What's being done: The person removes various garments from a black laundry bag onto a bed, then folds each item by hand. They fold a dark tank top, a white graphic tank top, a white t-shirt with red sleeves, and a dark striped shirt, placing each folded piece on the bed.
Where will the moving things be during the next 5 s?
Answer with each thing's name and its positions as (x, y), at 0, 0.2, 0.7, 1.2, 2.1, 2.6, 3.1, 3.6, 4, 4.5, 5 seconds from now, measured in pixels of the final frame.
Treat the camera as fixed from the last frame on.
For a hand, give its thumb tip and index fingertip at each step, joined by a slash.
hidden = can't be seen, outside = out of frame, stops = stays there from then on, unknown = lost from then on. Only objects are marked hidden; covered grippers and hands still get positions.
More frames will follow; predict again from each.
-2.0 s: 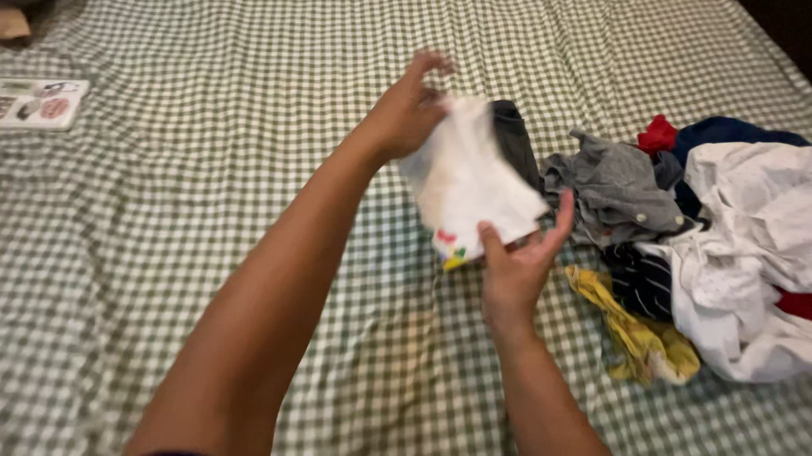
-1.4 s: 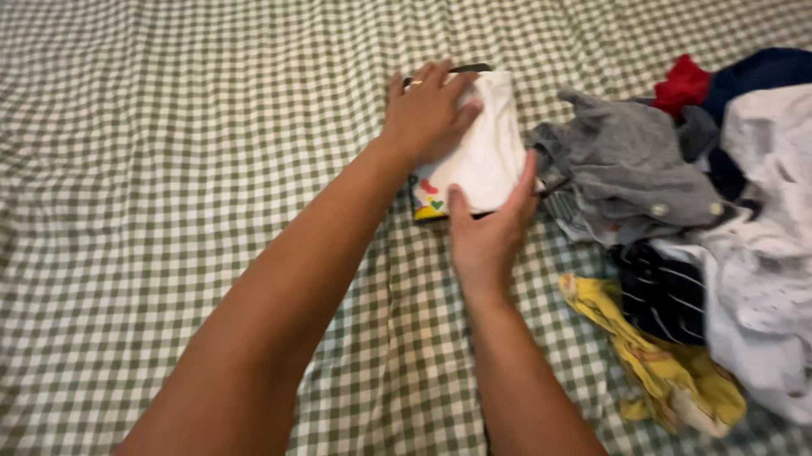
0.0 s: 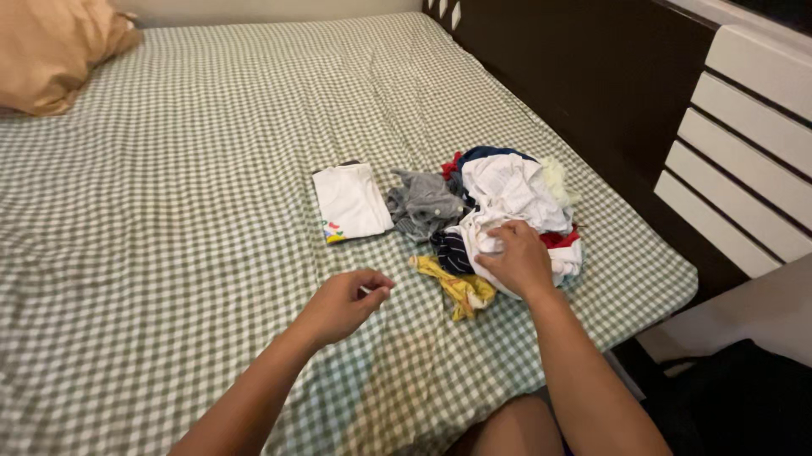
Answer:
white t-shirt with red sleeves: (562, 250) (562, 250) (557, 251) (481, 193) (323, 270) (227, 358) (226, 352) (237, 358) (254, 348) (265, 317) (248, 310)
left hand: (387, 292)/(389, 288) (372, 318)/(374, 315) (399, 325)/(401, 319) (445, 193)/(402, 121) (202, 349)/(209, 325) (149, 431)/(130, 437) outside/(104, 430) (167, 329)/(155, 303) (162, 259)/(153, 262) (162, 238)/(141, 264) (153, 332)/(145, 336)
right hand: (480, 261)/(491, 238) (498, 247)/(502, 240) (489, 266)/(498, 257) (508, 117)/(509, 121) (389, 174)/(374, 160) (217, 299)/(200, 263) (292, 369)/(312, 355) (303, 267)/(329, 247) (341, 232)/(349, 231) (343, 211)/(351, 206) (319, 301)/(339, 288)

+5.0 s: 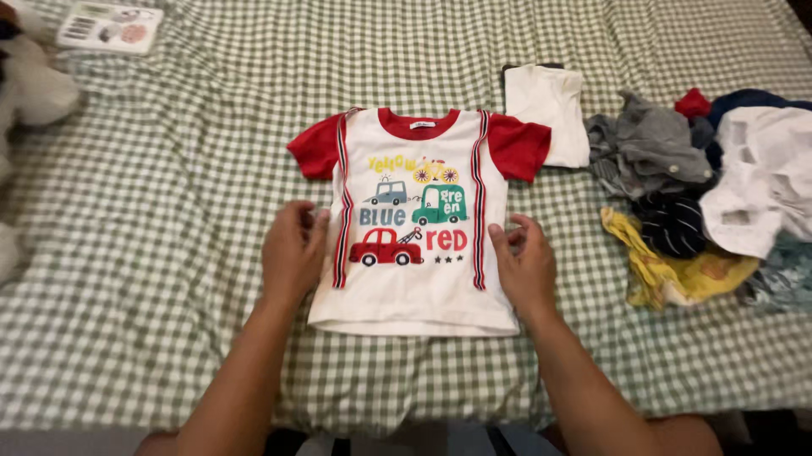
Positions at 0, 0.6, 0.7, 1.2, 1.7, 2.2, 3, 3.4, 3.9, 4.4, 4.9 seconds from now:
white t-shirt with red sleeves: (412, 222) (413, 236) (415, 241) (412, 255) (412, 249) (410, 239) (407, 238) (453, 243) (463, 233) (358, 276) (360, 269)
left hand: (326, 217)/(313, 218) (338, 288)/(322, 288) (337, 295)/(319, 287) (339, 320)/(309, 299) (488, 336)/(480, 316) (521, 346)/(503, 323) (510, 336)/(502, 322) (559, 325)/(554, 300) (396, 303)/(403, 285) (259, 314)/(230, 302) (295, 152)/(285, 148)
right hand: (492, 235)/(510, 226) (479, 305)/(511, 273) (486, 316)/(512, 287) (487, 326)/(513, 298) (518, 197)/(529, 207) (508, 169)/(516, 181) (515, 171)/(516, 181) (584, 145)/(582, 147) outside (469, 166)/(469, 145) (466, 154)/(469, 146)

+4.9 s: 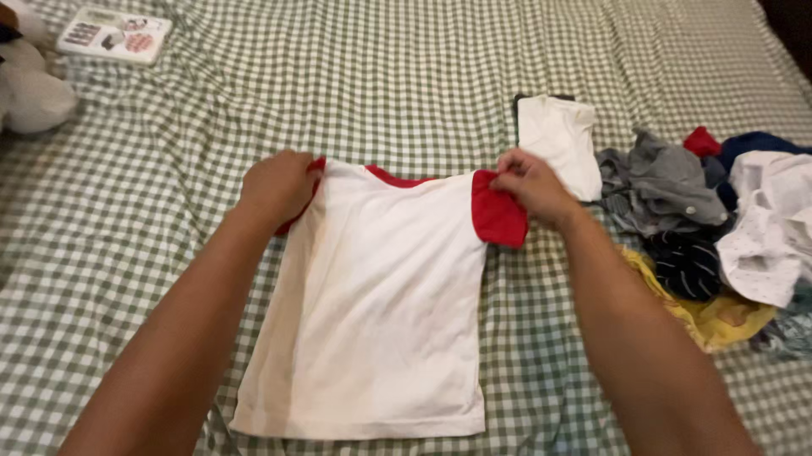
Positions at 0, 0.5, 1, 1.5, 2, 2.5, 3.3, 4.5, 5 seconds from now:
white t-shirt with red sleeves: (381, 298) (387, 264) (389, 260) (360, 262) (347, 267) (339, 270) (355, 269) (357, 261) (343, 259)
left hand: (317, 171)/(306, 165) (320, 144)/(308, 126) (491, 394)/(487, 370) (386, 368)/(374, 359) (351, 383)/(346, 367) (320, 367)/(316, 337) (312, 360)/(304, 328) (353, 187)/(326, 159) (401, 211)/(398, 205)
right hand: (494, 182)/(498, 174) (496, 175)/(518, 165) (519, 173)/(523, 168) (426, 111)/(425, 111) (350, 146)/(354, 127) (348, 174)/(352, 137) (354, 137)/(331, 144) (376, 143)/(367, 143) (410, 157)/(400, 161)

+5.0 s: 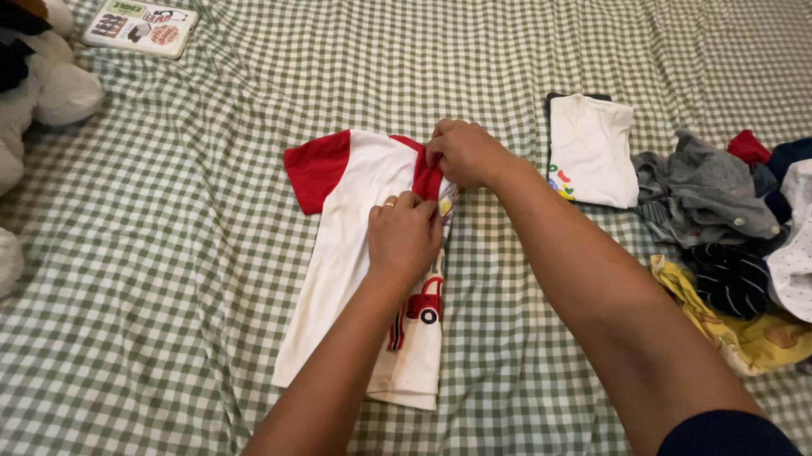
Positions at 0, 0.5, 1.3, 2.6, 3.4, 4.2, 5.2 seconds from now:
white t-shirt with red sleeves: (374, 266) (375, 282) (407, 274) (419, 270) (410, 275) (418, 287) (422, 198)
left hand: (436, 218)/(433, 211) (311, 279)/(287, 261) (400, 409)/(413, 368) (470, 199)/(440, 164) (423, 204)/(427, 182) (360, 420)/(370, 388) (406, 157)/(396, 149)
right hand: (445, 160)/(434, 164) (330, 165)/(299, 138) (477, 170)/(459, 170) (475, 156)/(469, 149) (430, 171)/(431, 150) (445, 393)/(419, 370) (449, 164)/(448, 168)

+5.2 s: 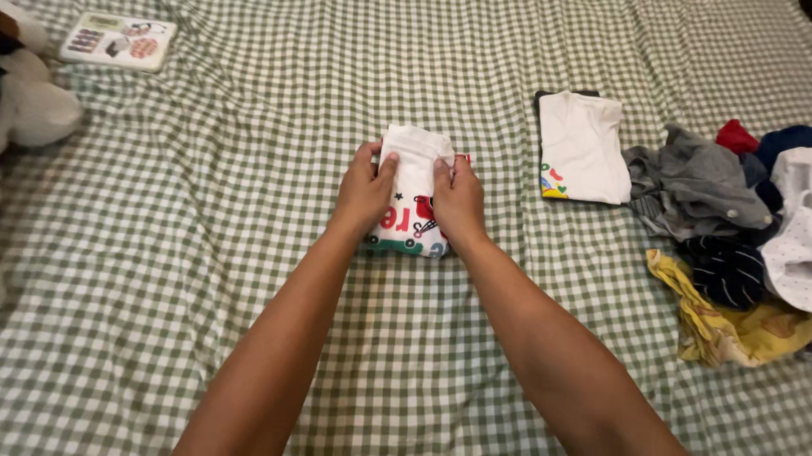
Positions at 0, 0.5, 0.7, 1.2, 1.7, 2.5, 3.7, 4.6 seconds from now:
white t-shirt with red sleeves: (412, 196) (414, 193) (410, 193) (423, 186) (479, 141) (491, 191) (515, 118) (513, 134)
left hand: (394, 156)/(383, 148) (400, 189)/(401, 159) (399, 194)/(400, 160) (409, 210)/(370, 188) (521, 208)/(514, 172) (479, 147)/(478, 153) (522, 156)/(521, 111) (717, 262)/(723, 241)
right hand: (437, 161)/(437, 165) (407, 201)/(413, 159) (404, 205)/(414, 158) (391, 179)/(416, 166) (498, 134)/(492, 128) (518, 208)/(530, 154) (525, 143)/(533, 110) outside

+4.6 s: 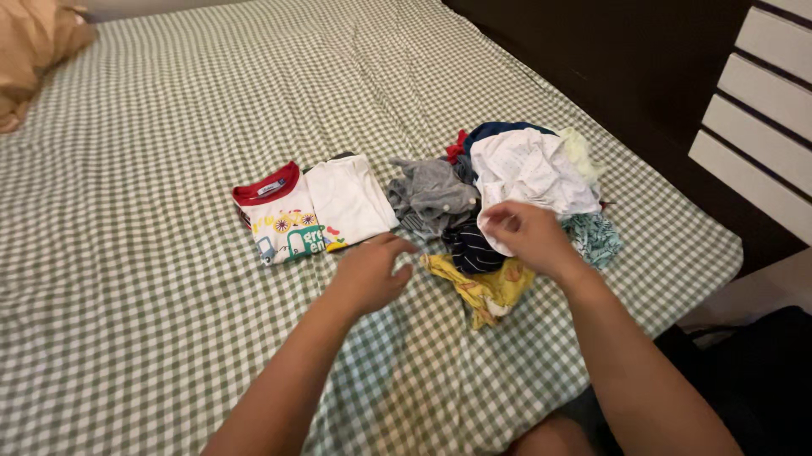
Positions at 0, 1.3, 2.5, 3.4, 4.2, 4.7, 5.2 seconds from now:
dark pinstriped vest: (472, 248) (389, 202) (295, 313) (228, 390) (226, 362) (214, 366) (178, 277)
left hand: (410, 270)/(412, 251) (299, 208)/(297, 202) (189, 322)/(204, 313) (133, 409)/(106, 391) (147, 303)/(118, 285) (240, 315)/(282, 272) (99, 228)/(102, 204)
right hand: (485, 229)/(484, 218) (449, 106)/(469, 119) (352, 270)/(350, 263) (292, 277)/(301, 275) (236, 265)/(262, 244) (281, 340)/(267, 289) (270, 234)/(271, 214)

